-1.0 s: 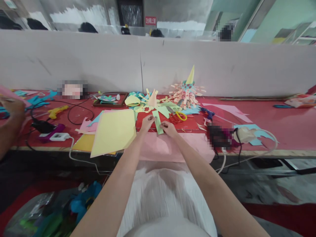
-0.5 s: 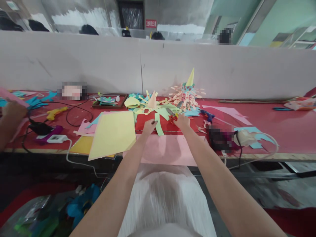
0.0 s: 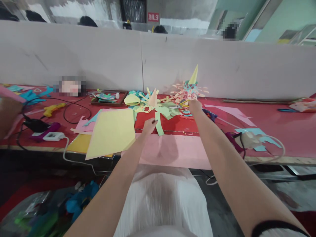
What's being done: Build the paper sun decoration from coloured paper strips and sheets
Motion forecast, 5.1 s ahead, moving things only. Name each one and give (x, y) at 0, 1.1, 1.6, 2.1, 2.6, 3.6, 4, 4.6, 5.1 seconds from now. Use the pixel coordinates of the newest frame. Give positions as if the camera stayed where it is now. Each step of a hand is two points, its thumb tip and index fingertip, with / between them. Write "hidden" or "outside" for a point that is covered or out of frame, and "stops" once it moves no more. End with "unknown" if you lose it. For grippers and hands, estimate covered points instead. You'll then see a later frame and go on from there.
yellow-handled scissors: (184, 103) (182, 107) (188, 110) stops
left hand: (157, 121)/(152, 124) (157, 120)/(153, 124) (158, 121)/(156, 122) (159, 121)/(160, 113) (157, 124)/(161, 120) (158, 121)/(161, 120) (158, 121)/(159, 122) (155, 119)/(157, 118) (159, 122)/(157, 122)
right hand: (188, 108)/(187, 106) (186, 113)/(185, 108) (182, 114)/(181, 114) (168, 121)/(166, 116) (165, 123)/(162, 120) (169, 121)/(165, 118) (169, 121)/(165, 118) (169, 121)/(165, 118) (166, 122)/(163, 119)

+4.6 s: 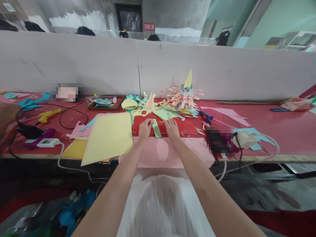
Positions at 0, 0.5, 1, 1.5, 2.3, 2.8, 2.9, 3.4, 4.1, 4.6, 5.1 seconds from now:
light green paper strip: (156, 128) (156, 128) (156, 128) (156, 128) (156, 128) (155, 127) (155, 127) (166, 122) (165, 130) (172, 125) (166, 127)
pink pen: hidden (153, 124) (154, 125) (153, 125) (164, 123) (160, 131) (161, 131) (176, 127) hidden hidden (183, 130)
left hand: (153, 122)/(154, 121) (156, 125)/(154, 124) (156, 126)/(153, 126) (157, 127)/(153, 126) (146, 127)/(153, 123) (150, 126)/(155, 124) (149, 127)/(154, 123) (152, 127)/(154, 119) (152, 126)/(151, 128) (154, 125)/(154, 121) (155, 125)/(154, 122)
right hand: (166, 124)/(163, 121) (164, 125)/(161, 122) (162, 126)/(159, 123) (161, 126)/(158, 123) (162, 126)/(160, 124) (158, 138)/(155, 132) (158, 137)/(156, 132) (174, 123)/(173, 124) (175, 131)/(172, 129) (182, 127)/(181, 129) (178, 126)/(179, 128)

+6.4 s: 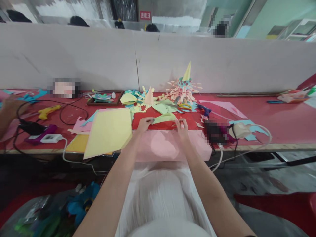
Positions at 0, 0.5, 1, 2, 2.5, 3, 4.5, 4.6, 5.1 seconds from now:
pink pen: (181, 122) (183, 121) (178, 122) (167, 125) (169, 126) (169, 125) (183, 124) stops
left hand: (152, 121)/(154, 118) (154, 122)/(156, 120) (154, 121)/(153, 113) (154, 119)/(153, 119) (156, 123)/(156, 124) (157, 125)/(157, 126) unknown
right hand: (176, 119)/(178, 122) (179, 119)/(183, 122) (174, 122)/(174, 121) (166, 127)/(169, 126) (164, 130)/(166, 126) (164, 132)/(163, 125) (180, 124)/(179, 124) (180, 125)/(180, 124) (181, 127)/(180, 123)

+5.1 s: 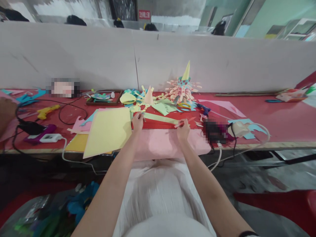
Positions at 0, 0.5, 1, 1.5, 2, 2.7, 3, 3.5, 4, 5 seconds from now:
light green paper strip: (161, 118) (167, 120) (161, 121) (162, 119) (162, 109) (151, 112) (150, 112) (152, 114) (154, 115) (165, 121)
pink pen: (182, 123) (176, 123) (174, 123) (180, 123) (173, 114) (171, 106) (170, 105) (165, 111) (168, 112) (170, 115)
left hand: (143, 114)/(144, 114) (147, 117)/(149, 115) (148, 118)/(150, 117) (147, 117)/(148, 115) (161, 116)/(160, 112) (161, 111)/(162, 109) (162, 112)/(160, 112) (162, 115)/(158, 113) (157, 115)/(156, 116) (169, 149)/(181, 143)
right hand: (180, 126)/(179, 123) (172, 123)/(171, 117) (169, 125)/(168, 123) (177, 124)/(175, 121) (172, 113)/(170, 111) (165, 111)/(164, 111) (164, 110)/(164, 109) (164, 117)/(163, 114) (169, 116)/(166, 117) (170, 119)/(166, 117)

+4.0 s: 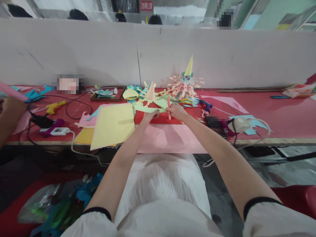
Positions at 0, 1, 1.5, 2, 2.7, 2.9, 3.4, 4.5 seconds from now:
light green paper strip: (156, 110) (165, 117) (167, 117) (168, 117) (171, 117) stops
pink pen: (169, 108) (171, 111) (165, 121) (168, 120) (174, 119) (187, 118) (173, 118) (182, 118)
left hand: (158, 111)/(157, 112) (169, 140)/(180, 135) unknown
right hand: (170, 111)/(167, 112) (172, 115)/(167, 113) (164, 126)/(158, 122) unknown

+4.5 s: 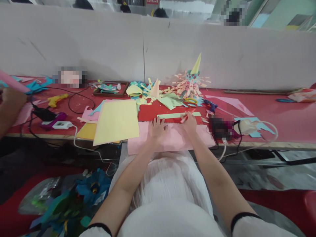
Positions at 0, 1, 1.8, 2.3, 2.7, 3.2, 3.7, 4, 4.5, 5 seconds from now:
pink pen: (187, 117) (169, 111) (170, 112) (171, 111) (169, 110) stops
right hand: (182, 115)/(182, 116) (163, 105)/(163, 112) (161, 107)/(163, 113) (163, 107)/(164, 113) (159, 108)/(163, 114) stops

